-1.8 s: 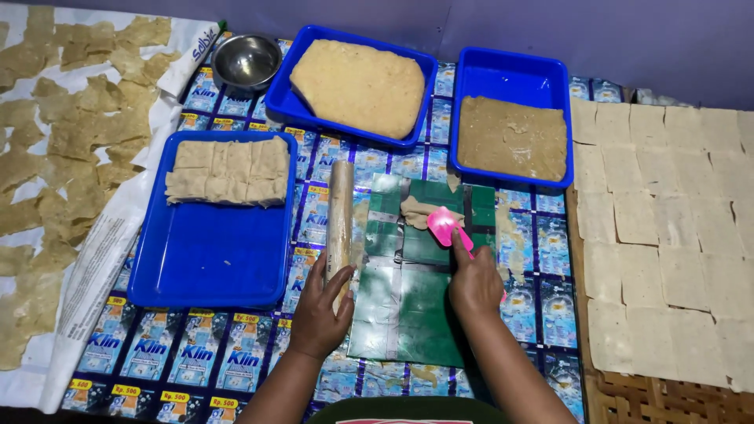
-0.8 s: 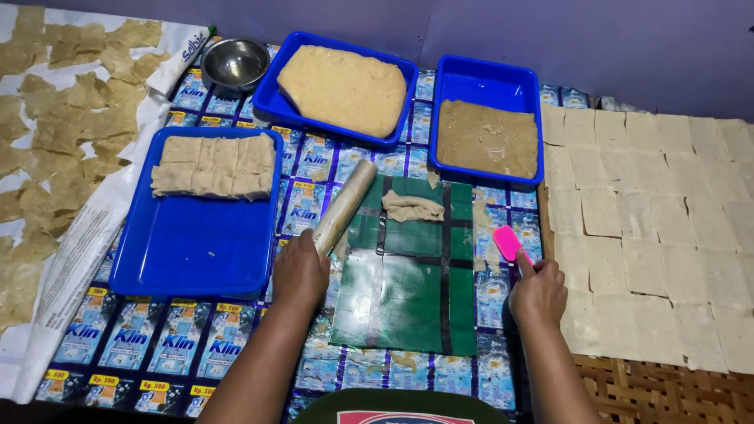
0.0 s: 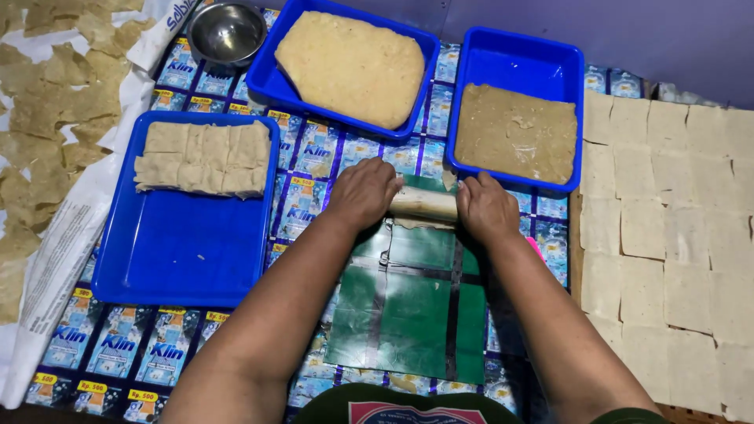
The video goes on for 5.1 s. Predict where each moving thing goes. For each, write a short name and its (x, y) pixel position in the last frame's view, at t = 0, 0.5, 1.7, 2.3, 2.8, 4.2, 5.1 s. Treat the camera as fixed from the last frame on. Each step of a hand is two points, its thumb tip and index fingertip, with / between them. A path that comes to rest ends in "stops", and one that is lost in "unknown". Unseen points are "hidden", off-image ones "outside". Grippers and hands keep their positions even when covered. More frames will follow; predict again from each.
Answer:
plastic-wrapped rolling pin: (422, 204) (426, 209) (430, 229) (426, 246) (417, 275) (415, 269) (425, 222)
small lump of beige dough: (422, 221) (427, 223) (429, 223) (427, 221) (421, 240) (421, 241) (419, 255)
left hand: (401, 180)/(388, 182) (397, 178)/(388, 185) (395, 194)/(396, 161) (395, 224)/(391, 200) (387, 270)/(384, 238) (384, 264)/(378, 233) (391, 165)/(381, 139)
right hand: (459, 188)/(470, 195) (463, 193)/(472, 203) (466, 195)/(473, 164) (460, 232)/(468, 206) (451, 275)/(466, 241) (450, 265)/(465, 236) (457, 166)/(477, 139)

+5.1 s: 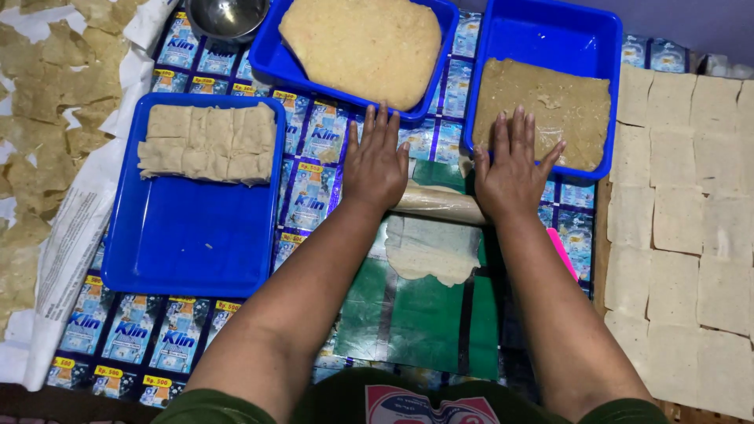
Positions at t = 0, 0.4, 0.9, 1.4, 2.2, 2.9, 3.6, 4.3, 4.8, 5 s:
plastic-wrapped rolling pin: (441, 205) (436, 220) (422, 277) (438, 212) (448, 269) (340, 208) stops
pink plastic spatula: (564, 259) (564, 259) (564, 259) (564, 259) (564, 259) (568, 255) (476, 298) (483, 260) (540, 242) (559, 258)
small lump of beige dough: (434, 239) (434, 239) (435, 227) (435, 233) (440, 222) stops
left hand: (407, 145)/(397, 115) (405, 192)/(399, 162) (381, 295)/(376, 261) (410, 178)/(400, 148) (401, 283)/(396, 249) (340, 275)/(331, 246) stops
right hand: (478, 146)/(501, 116) (470, 196)/(490, 161) (456, 311)/(478, 275) (472, 182)/(489, 148) (534, 271)/(530, 253) (560, 290)/(570, 287) (467, 327)/(474, 330) (470, 283)/(478, 285) (529, 270)/(531, 259) (550, 278)/(552, 272)

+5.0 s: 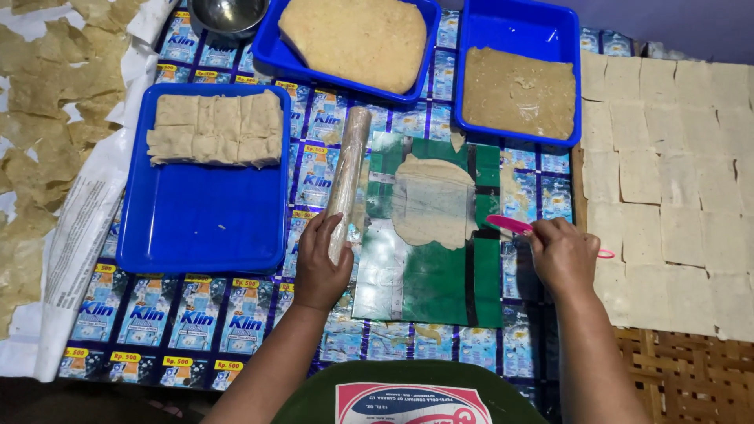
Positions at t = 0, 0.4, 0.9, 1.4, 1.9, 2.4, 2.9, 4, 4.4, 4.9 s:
pink plastic spatula: (533, 232) (520, 229) (494, 228) (451, 221) (457, 263) (412, 277) (408, 272) (438, 207) (523, 214) (511, 194)
right hand: (531, 236)/(532, 233) (519, 234)/(518, 235) (495, 233)/(494, 232) (452, 231)/(448, 224) (453, 271)/(463, 274) (406, 283)/(417, 280) (402, 280)/(415, 277) (437, 218)/(443, 207) (516, 216)/(521, 214) (507, 199)/(510, 199)

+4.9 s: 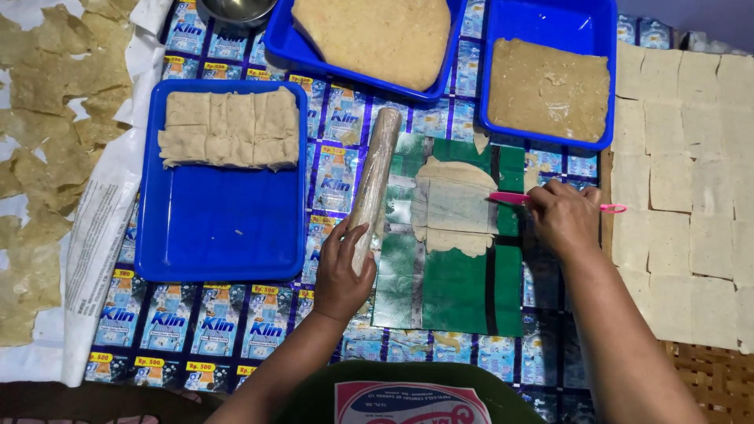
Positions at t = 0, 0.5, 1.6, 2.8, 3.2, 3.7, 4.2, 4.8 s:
pink plastic spatula: (537, 201) (486, 191) (525, 196) (460, 240) (462, 196) (516, 201) (499, 237) (487, 241)
small lump of beige dough: (455, 206) (455, 206) (455, 206) (455, 206) (459, 177) (462, 169) stops
thin rectangular dough sheet: hidden hidden (447, 217) (447, 217) (447, 217) (447, 217) (447, 217) (471, 215)
left hand: (369, 255)/(367, 226) (366, 253)/(365, 224) (365, 259)/(359, 229) (363, 258)/(361, 230) (364, 257)/(360, 230) (364, 259)/(359, 229) (407, 255)/(415, 228) (451, 204)/(459, 203)
right hand: (533, 207)/(536, 207) (480, 197)/(484, 196) (530, 228)/(514, 194) (451, 236)/(469, 250) (462, 216)/(454, 200) (515, 211)/(519, 214) (493, 245)/(498, 254) (483, 247)/(484, 260)

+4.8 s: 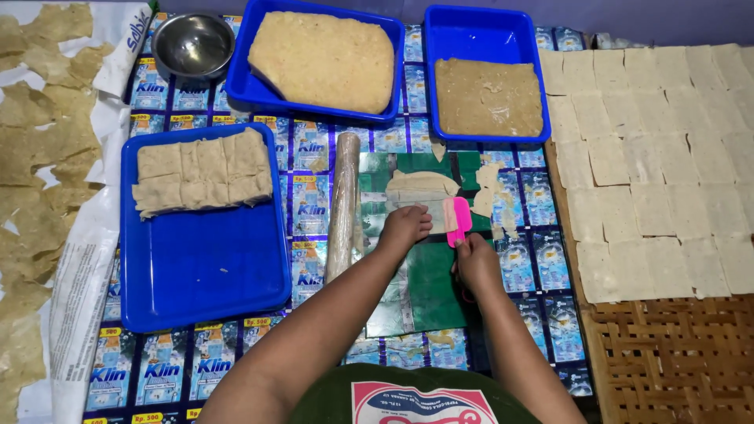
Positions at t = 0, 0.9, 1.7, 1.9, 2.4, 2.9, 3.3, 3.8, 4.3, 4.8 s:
pink plastic spatula: (458, 239) (461, 251) (471, 238) (471, 238) (471, 238) (471, 238) (471, 238) (471, 238) (463, 239) (426, 222)
thin rectangular dough sheet: (438, 216) (399, 216) (620, 274) (690, 266) (748, 237) (747, 241) (744, 250) (744, 250) (744, 250) hidden
left hand: (419, 209)/(426, 208) (398, 173)/(398, 206) (634, 241)/(624, 242) (698, 241)/(691, 236) outside outside (738, 246)/outside (434, 266)/(434, 242) (359, 267)/(349, 242) (361, 263)/(350, 237)
right hand: (455, 243)/(459, 255) (460, 266)/(465, 258) (716, 292)/(683, 277) outside outside outside outside (536, 276)/(538, 277) (469, 261)/(462, 237) (433, 228)/(421, 218)

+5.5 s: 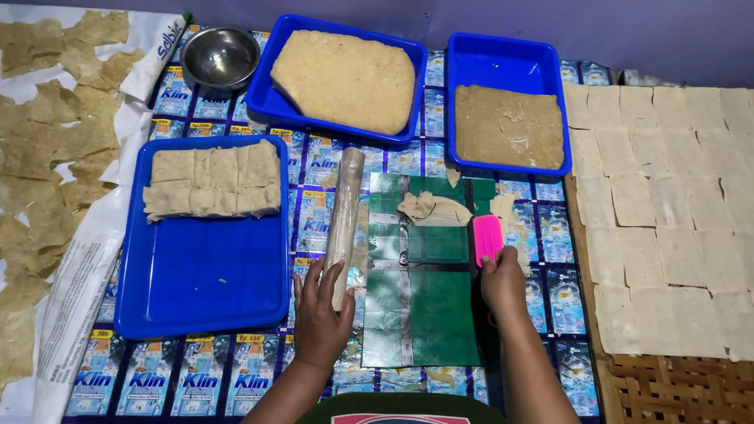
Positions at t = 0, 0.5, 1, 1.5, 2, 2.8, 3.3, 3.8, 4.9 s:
pink plastic spatula: (490, 257) (455, 216) (491, 196) (426, 216) (505, 244) (420, 218) (484, 217) (553, 286) (487, 217)
ragged dough trimming: (503, 210) (503, 210) (503, 210) (503, 210) (503, 210) (503, 210) (503, 210) (503, 210) (462, 231)
right hand: (487, 260)/(497, 263) (454, 241)/(458, 229) (480, 210)/(490, 208) (426, 223)/(422, 213) (491, 255)/(501, 261) (423, 226)/(421, 214) (468, 222)/(467, 221) (557, 291)/(568, 268) (490, 225)/(491, 218)

